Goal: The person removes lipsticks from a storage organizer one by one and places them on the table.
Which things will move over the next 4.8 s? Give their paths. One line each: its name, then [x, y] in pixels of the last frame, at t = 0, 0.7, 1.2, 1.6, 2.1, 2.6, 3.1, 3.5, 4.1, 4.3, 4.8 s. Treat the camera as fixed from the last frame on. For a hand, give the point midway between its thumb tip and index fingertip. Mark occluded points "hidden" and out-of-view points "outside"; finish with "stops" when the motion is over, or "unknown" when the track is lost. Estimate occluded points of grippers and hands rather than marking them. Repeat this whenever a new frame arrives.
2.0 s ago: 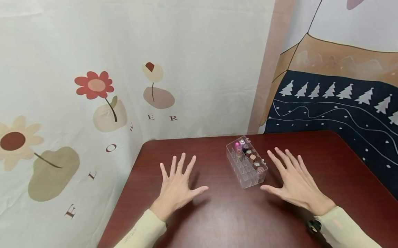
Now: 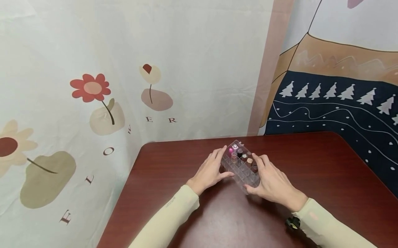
clear plastic lipstick organizer: [241, 167] [240, 176] [237, 179] [235, 181] stops
clear rose-gold lipstick: [234, 156] [226, 172] [224, 178] [223, 182] stops
bright pink lipstick: [231, 152] [220, 168] [217, 174] [215, 180] stops
left hand: [225, 160] [221, 166] [217, 174] [213, 178] stops
right hand: [244, 170] [244, 176] [242, 178] [241, 178] [240, 178] [237, 178] [231, 175] [225, 177] [215, 182] stops

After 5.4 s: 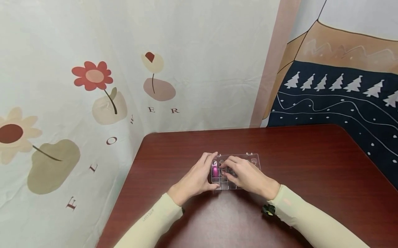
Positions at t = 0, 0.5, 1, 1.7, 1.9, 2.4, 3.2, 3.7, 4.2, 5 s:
clear rose-gold lipstick: [224, 172] [225, 171] [225, 170] [228, 167] [230, 165] [237, 159] [255, 147] [264, 146] [270, 147] [272, 154]
right hand: [217, 172] [218, 171] [218, 169] [224, 166] [225, 164] [234, 158] [253, 145] [263, 142] [267, 144] [268, 151]

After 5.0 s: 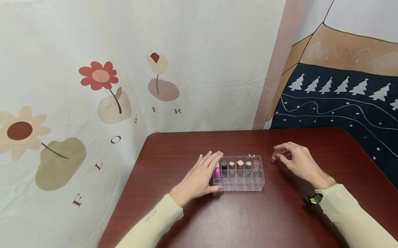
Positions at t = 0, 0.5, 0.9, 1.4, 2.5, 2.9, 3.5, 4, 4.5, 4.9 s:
right hand: [271, 153] [272, 154] [272, 154] [272, 153] [265, 151] [254, 153] [238, 157] [228, 163] [220, 167] [216, 170]

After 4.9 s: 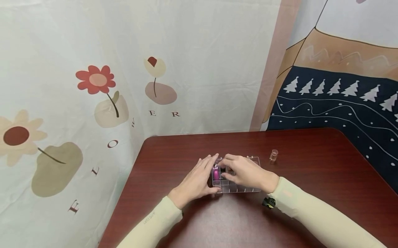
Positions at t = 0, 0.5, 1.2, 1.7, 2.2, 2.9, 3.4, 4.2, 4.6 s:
bright pink lipstick: [216, 175] [216, 175] [216, 176] [216, 176] [217, 176] [218, 176] [219, 174] [222, 171] [225, 170]

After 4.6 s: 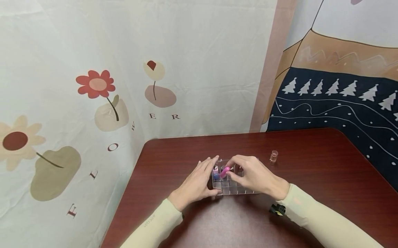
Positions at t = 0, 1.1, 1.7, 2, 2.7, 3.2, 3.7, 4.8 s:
bright pink lipstick: [225, 172] [236, 166] [244, 162] [249, 160] [258, 156] [266, 151] [274, 148] [287, 145]
right hand: [222, 172] [233, 166] [242, 162] [247, 160] [255, 157] [263, 151] [271, 147] [284, 144]

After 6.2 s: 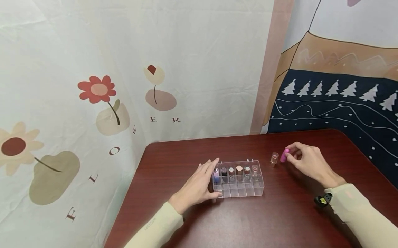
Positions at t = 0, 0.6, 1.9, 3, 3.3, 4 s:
right hand: [281, 153] [280, 156] [280, 158] [272, 156] [265, 161] [254, 169]

